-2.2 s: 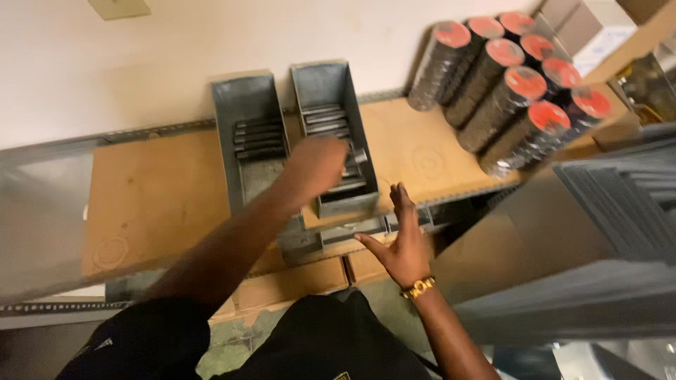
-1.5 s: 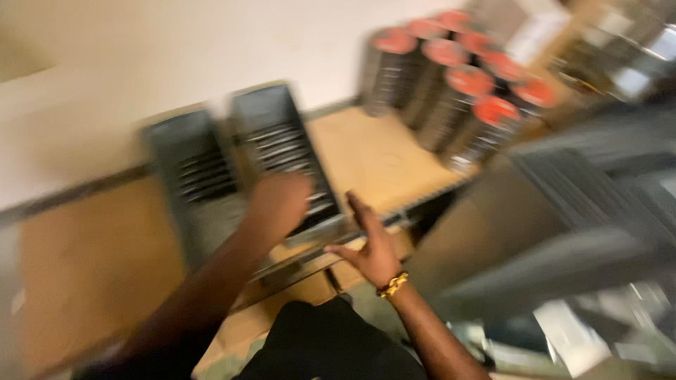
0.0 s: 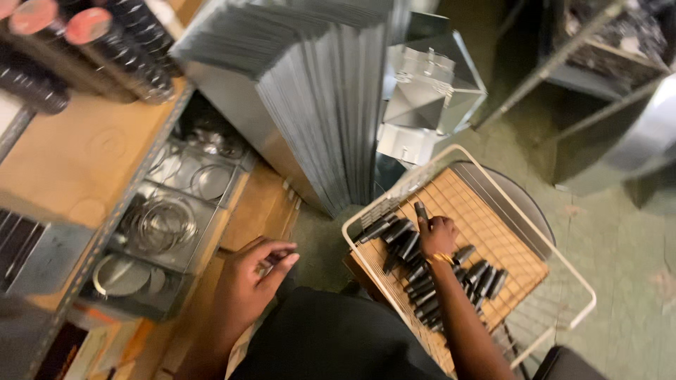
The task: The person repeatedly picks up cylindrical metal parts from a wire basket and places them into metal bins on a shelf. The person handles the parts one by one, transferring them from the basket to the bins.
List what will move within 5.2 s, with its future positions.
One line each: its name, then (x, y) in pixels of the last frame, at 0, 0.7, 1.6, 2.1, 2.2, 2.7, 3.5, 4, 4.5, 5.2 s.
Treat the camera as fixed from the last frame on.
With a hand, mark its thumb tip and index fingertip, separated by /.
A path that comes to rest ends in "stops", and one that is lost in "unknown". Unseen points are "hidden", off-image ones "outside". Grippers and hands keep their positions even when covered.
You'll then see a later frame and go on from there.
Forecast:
short dark metal pipe: (421, 214) (174, 254) hidden hidden hidden hidden hidden hidden hidden hidden
short dark metal pipe: hidden hidden hidden hidden hidden (457, 257) (463, 247) (226, 272) outside outside
left hand: (294, 255)/(296, 248) (155, 273)/(140, 240) (33, 230)/(26, 236) (7, 238)/(13, 241) outside/(6, 221) (255, 222)/(259, 222) (287, 252)/(293, 249) (249, 273)/(253, 255) outside outside
right hand: (421, 219)/(434, 225) (205, 261)/(192, 236) (62, 254)/(51, 211) (204, 230)/(208, 208) (249, 233)/(255, 207) (385, 253)/(396, 246) (460, 251)/(462, 266) (279, 272)/(286, 273) (68, 272)/(68, 256) (27, 253)/(29, 223)

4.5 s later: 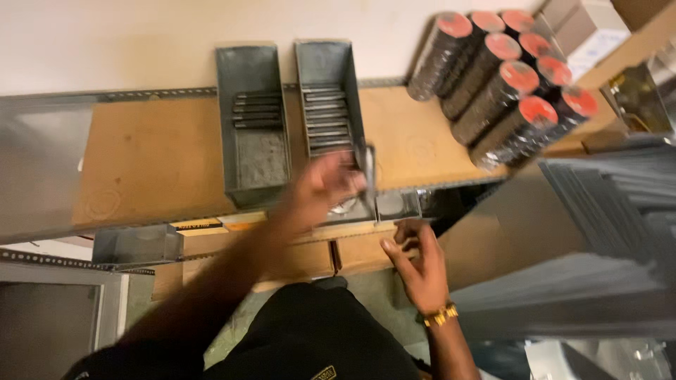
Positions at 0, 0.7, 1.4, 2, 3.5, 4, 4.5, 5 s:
short dark metal pipe: (367, 174) (340, 127) hidden hidden hidden hidden hidden hidden
short dark metal pipe: hidden hidden hidden outside (443, 331) (331, 92) (330, 96) hidden
left hand: (360, 184)/(372, 167) (332, 128)/(325, 135) (404, 201)/(407, 195) outside (451, 359)/(456, 336) (324, 106)/(324, 103) (317, 122)/(316, 122) (379, 161)/(378, 154)
right hand: (387, 245)/(394, 234) (357, 185)/(374, 170) (421, 267)/(439, 254) outside (442, 376)/(435, 371) (403, 283)/(410, 284) (415, 257)/(414, 253) (439, 302)/(440, 313)

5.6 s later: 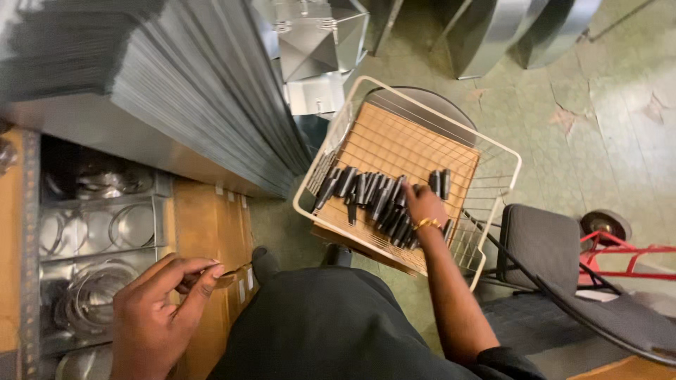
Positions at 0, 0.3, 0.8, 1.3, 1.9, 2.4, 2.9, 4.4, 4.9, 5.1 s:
short dark metal pipe: (434, 184) (434, 184) (430, 183) (358, 155) outside outside hidden hidden hidden hidden
short dark metal pipe: (445, 184) (445, 184) (445, 184) (445, 184) hidden hidden hidden (451, 187) (323, 230) (235, 304)
left hand: (216, 271)/(216, 272) (248, 269)/(250, 269) (259, 273)/(260, 272) (247, 260)/(246, 246) outside/(17, 368) outside outside (337, 280)/(341, 275) (317, 308)/(252, 233) (267, 371)/(165, 268)
right hand: (398, 181)/(407, 203) (426, 188)/(441, 205) (425, 187)/(434, 199) (372, 173)/(370, 192) (127, 326)/(125, 299) (69, 301)/(90, 295) (151, 232)/(156, 239) (439, 192)/(446, 200) (331, 230)/(327, 214) (261, 293)/(242, 263)

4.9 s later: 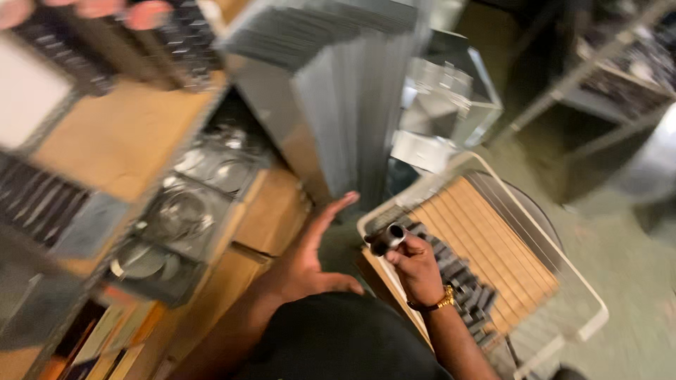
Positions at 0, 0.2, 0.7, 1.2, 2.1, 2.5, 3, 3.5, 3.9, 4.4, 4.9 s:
short dark metal pipe: (388, 240) (312, 242) (77, 236) outside (2, 163) hidden hidden hidden hidden hidden hidden
short dark metal pipe: hidden hidden hidden hidden hidden hidden hidden hidden (427, 264) (272, 243) outside
left hand: (363, 282)/(347, 198) (310, 294)/(291, 179) (104, 234)/(143, 181) outside (48, 175)/(24, 201) (58, 188)/(55, 176) (257, 221)/(260, 222) (332, 260)/(333, 261) (320, 274)/(322, 274) (281, 259)/(276, 237) outside
right hand: (389, 248)/(394, 233) (319, 253)/(317, 223) (220, 224)/(210, 202) (201, 185)/(192, 165) (230, 172)/(229, 161) (244, 184)/(242, 172) (340, 240)/(343, 243) (410, 283)/(441, 247) (411, 281)/(439, 242) (277, 269)/(261, 227) (172, 248)/(105, 192)

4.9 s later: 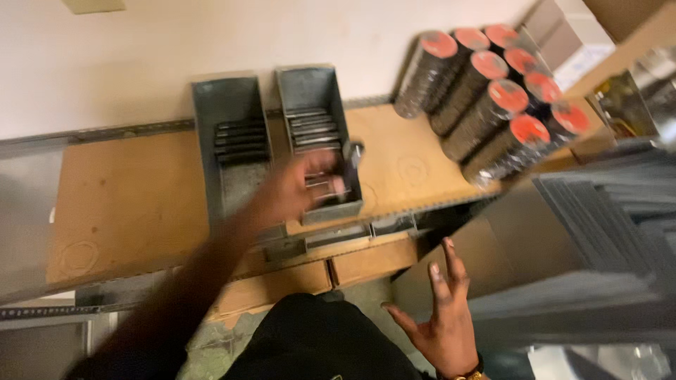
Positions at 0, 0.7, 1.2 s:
left hand: (343, 187)/(355, 170) (307, 119)/(307, 119) (377, 185)/(393, 182)
right hand: (385, 308)/(431, 268) (409, 283)/(459, 242) (438, 329)/(481, 303)

